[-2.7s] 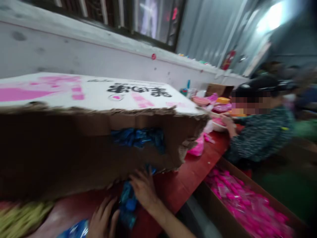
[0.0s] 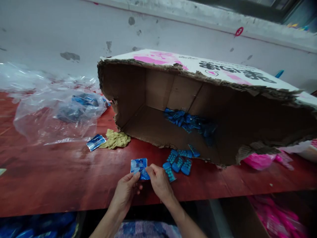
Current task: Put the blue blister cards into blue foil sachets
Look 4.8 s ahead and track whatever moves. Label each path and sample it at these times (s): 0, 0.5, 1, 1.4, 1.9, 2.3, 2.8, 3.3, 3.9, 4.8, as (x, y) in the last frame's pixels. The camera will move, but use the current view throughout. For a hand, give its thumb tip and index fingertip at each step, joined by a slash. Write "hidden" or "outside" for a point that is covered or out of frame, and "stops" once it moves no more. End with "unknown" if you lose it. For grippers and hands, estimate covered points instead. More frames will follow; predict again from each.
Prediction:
blue foil sachet: (141, 173) (139, 175) (138, 176) (136, 176) (129, 174) (138, 180) (138, 180) (82, 181) (60, 175) (60, 175)
blue foil sachet: hidden hidden hidden hidden hidden hidden hidden (138, 165) (130, 169) (143, 171)
blue blister card: (169, 172) (162, 160) (153, 169) (151, 172) (139, 181) (142, 186) hidden hidden hidden hidden
left hand: (141, 172)/(141, 175) (135, 174)/(135, 178) (135, 175)/(135, 178) (131, 174)/(132, 178) (133, 172)/(132, 172) (138, 181)/(144, 175) (139, 182)/(142, 183) (90, 181)/(87, 180) (137, 170)/(136, 171) (143, 170)/(142, 175)
right hand: (149, 166)/(149, 175) (160, 163)/(160, 154) (157, 169)/(158, 158) (152, 176)/(156, 164) (143, 188)/(144, 179) (142, 193)/(148, 163) (143, 195)/(140, 170) (145, 169)/(142, 162) (143, 169)/(139, 167) (154, 163)/(152, 166)

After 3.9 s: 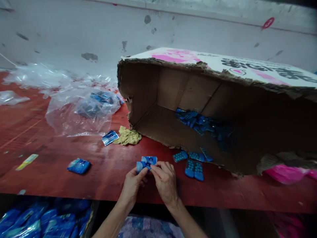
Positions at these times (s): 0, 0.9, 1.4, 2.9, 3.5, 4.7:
blue foil sachet: (143, 167) (153, 171) (150, 171) (152, 175) (153, 175) (96, 151)
blue blister card: (180, 156) (180, 156) (167, 163) (158, 181) hidden hidden
left hand: (148, 169)/(146, 169) (154, 169)/(152, 174) (149, 169)/(148, 176) (151, 175)/(154, 172) (154, 174)/(157, 173) (152, 167)/(150, 171)
right hand: (154, 168)/(150, 166) (164, 164)/(163, 166) (165, 164)/(167, 162) (161, 184)/(160, 161) (161, 182)/(159, 164) (156, 165)/(153, 159)

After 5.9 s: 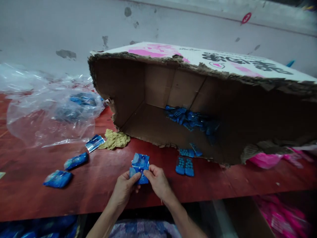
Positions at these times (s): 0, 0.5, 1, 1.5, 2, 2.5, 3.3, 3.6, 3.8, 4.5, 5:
blue foil sachet: (139, 176) (142, 174) (140, 177) (138, 175) (137, 174) (138, 175) (139, 176) (142, 182) (143, 182) (134, 176) (135, 180)
blue blister card: (181, 165) (181, 165) (158, 167) (154, 176) (153, 177) (152, 180) (146, 182) hidden hidden hidden hidden
left hand: (141, 173)/(139, 177) (145, 172)/(143, 178) (138, 172)/(137, 180) (134, 169)/(136, 178) (133, 168)/(136, 176) (135, 169)/(137, 176) (138, 172)/(141, 172) (140, 182)/(146, 178) (141, 183)/(145, 179) (136, 174)/(139, 176) (129, 171)/(132, 170)
right hand: (145, 170)/(145, 178) (166, 164)/(168, 165) (159, 172)/(157, 163) (154, 182)/(151, 170) (154, 182)/(150, 170) (153, 186)/(147, 175) (147, 186)/(145, 170) (150, 196)/(146, 165) (151, 197)/(145, 169) (141, 179)/(138, 169) (138, 185)/(137, 175)

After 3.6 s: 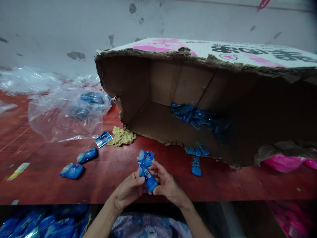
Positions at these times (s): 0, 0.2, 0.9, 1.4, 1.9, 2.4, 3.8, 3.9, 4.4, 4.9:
blue foil sachet: (148, 178) (148, 178) (140, 172) (141, 176) (141, 174) (144, 175) (135, 179) (126, 178) (88, 172) (88, 172)
blue foil sachet: hidden hidden hidden hidden hidden hidden hidden hidden (144, 164) (143, 170)
left hand: (146, 178)/(152, 174) (147, 180)/(151, 175) (142, 171)/(145, 172) (135, 167)/(138, 166) (141, 171)/(143, 172) (144, 174)/(149, 171) (133, 171)/(135, 177) (124, 170)/(125, 171) (125, 169)/(123, 165) (142, 168)/(143, 170)
right hand: (155, 192)/(152, 162) (156, 194)/(151, 166) (147, 175)/(144, 166) (144, 180)/(143, 171) (144, 184)/(145, 169) (146, 184)/(149, 165) (143, 181)/(142, 170) (145, 177)/(142, 169) (152, 158)/(148, 160) (146, 166)/(143, 166)

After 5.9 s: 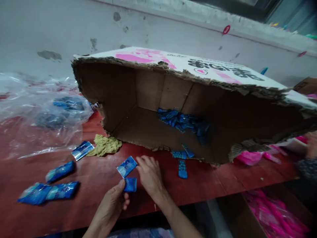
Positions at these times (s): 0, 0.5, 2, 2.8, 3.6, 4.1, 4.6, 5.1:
blue foil sachet: (130, 185) (133, 184) (130, 184) (129, 186) (131, 185) (121, 184) (128, 185) (125, 185)
blue blister card: (182, 169) (172, 167) (141, 187) (137, 194) hidden hidden hidden hidden
left hand: (128, 181)/(127, 188) (129, 180)/(129, 189) (126, 177)/(128, 187) (130, 185)/(134, 179) (131, 188)/(134, 190) (123, 185)/(126, 183) (121, 180)/(123, 176) (122, 181)/(122, 184)
right hand: (143, 166)/(140, 160) (169, 174)/(168, 167) (147, 194)/(136, 192) (137, 202)/(138, 176) (133, 200)/(133, 177) (128, 190)/(126, 175) (128, 191)/(130, 178) (126, 199)/(127, 182)

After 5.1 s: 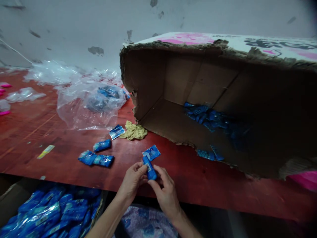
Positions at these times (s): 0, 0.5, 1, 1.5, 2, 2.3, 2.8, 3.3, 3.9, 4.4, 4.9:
blue foil sachet: (150, 169) (150, 174) (151, 173) (153, 173) (148, 173) (149, 172) (152, 174) (153, 174) (150, 175) stops
left hand: (147, 164)/(146, 167) (150, 170)/(154, 170) (152, 169)/(154, 172) (150, 166)/(153, 171) (143, 164)/(144, 164) (150, 171)/(153, 169) (152, 175)/(157, 173) (154, 170)/(156, 173) (151, 170)/(153, 175) (154, 173)/(155, 176) (151, 171)/(154, 170)
right hand: (150, 181)/(152, 167) (153, 183)/(157, 161) (156, 179)/(159, 159) (155, 176)/(158, 161) (150, 181)/(155, 162) (152, 185)/(154, 166) (156, 186)/(160, 164) (157, 180)/(160, 163) (155, 181)/(159, 164) (156, 182)/(159, 167) (154, 179)/(153, 169)

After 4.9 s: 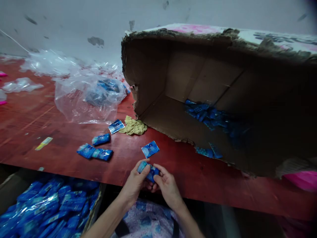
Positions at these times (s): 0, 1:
left hand: (150, 166)/(153, 165) (145, 160)/(151, 167)
right hand: (153, 173)/(152, 164) (152, 172)/(151, 171)

